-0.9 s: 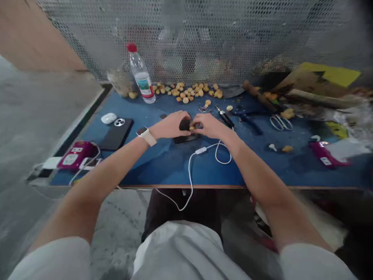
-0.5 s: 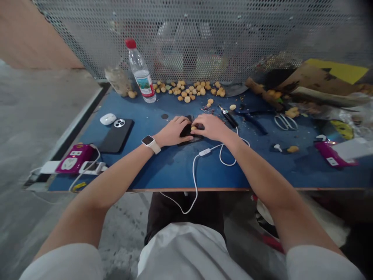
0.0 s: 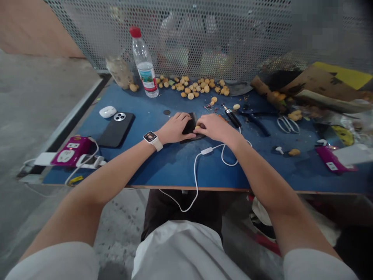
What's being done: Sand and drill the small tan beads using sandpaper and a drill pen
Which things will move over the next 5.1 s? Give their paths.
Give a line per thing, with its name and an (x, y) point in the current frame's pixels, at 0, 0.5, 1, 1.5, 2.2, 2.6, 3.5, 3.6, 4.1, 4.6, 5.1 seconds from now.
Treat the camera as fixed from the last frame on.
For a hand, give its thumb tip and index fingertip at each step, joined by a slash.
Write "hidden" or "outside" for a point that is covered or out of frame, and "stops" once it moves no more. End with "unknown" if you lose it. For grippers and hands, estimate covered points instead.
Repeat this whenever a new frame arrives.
small tan bead: (198, 128) (198, 125) (196, 119) (194, 112) (196, 118) (198, 122) (196, 120) (195, 118) (198, 120) (194, 113) (197, 118)
right hand: (193, 130)/(197, 132) (194, 127)/(198, 130) (192, 121)/(196, 125) (190, 115)/(193, 118) (194, 119)/(192, 119) (193, 123)/(194, 123) (193, 120)/(192, 121) (193, 119)/(191, 119) (195, 120)/(193, 120) (193, 114)/(191, 113) (192, 117)/(191, 118)

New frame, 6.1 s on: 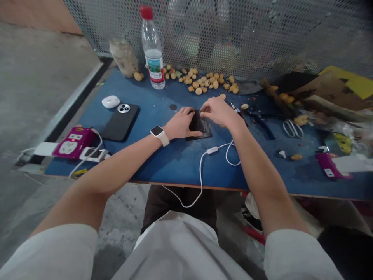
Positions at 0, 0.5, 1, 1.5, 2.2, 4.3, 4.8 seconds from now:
small tan bead: (202, 114) (202, 109) (201, 115) (207, 129) stops
right hand: (198, 114)/(197, 114) (200, 110)/(197, 110) (201, 116)/(197, 116) (208, 131)/(206, 133) (205, 128)/(203, 131) unknown

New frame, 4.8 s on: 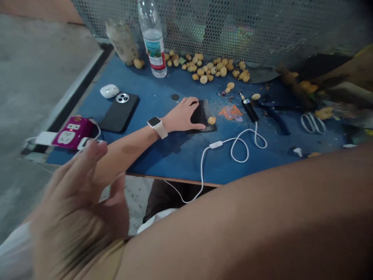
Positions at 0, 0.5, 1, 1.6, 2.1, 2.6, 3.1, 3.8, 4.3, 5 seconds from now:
small tan bead: (212, 120) (208, 118) (206, 116) (208, 117) (217, 104) (221, 100) (214, 106) (206, 114) (205, 113) (208, 110)

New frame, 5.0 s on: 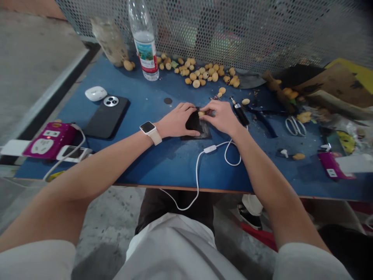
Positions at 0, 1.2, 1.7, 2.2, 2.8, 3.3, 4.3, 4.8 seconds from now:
small tan bead: (201, 114) (199, 106) (198, 106) (199, 111) (200, 104) (199, 110) (196, 109) (197, 108)
left hand: (199, 135)/(197, 113) (199, 136)/(196, 98) (198, 136)/(198, 97) (198, 135)/(197, 97) (198, 136)/(199, 96) stops
right hand: (198, 118)/(198, 116) (195, 108)/(198, 108) (195, 110)/(198, 110) (196, 114)/(197, 112) (195, 108)/(195, 107) (196, 111)/(196, 111) (192, 110)/(191, 110) (194, 109)/(191, 106)

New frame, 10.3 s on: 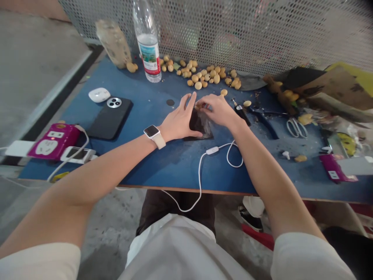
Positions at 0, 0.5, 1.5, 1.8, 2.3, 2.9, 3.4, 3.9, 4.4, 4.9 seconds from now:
small tan bead: (199, 107) (197, 107) (198, 108) (201, 107) (195, 106) (199, 105) (195, 106) (200, 105) (198, 117) (196, 110)
right hand: (199, 110)/(194, 110) (198, 111)/(195, 111) (196, 108)/(193, 110) (195, 108)/(193, 108) (192, 107)/(191, 107) (191, 105)/(192, 107) (190, 105)/(190, 108) (195, 107)/(193, 108) (194, 116)/(193, 116) (193, 111)/(193, 112)

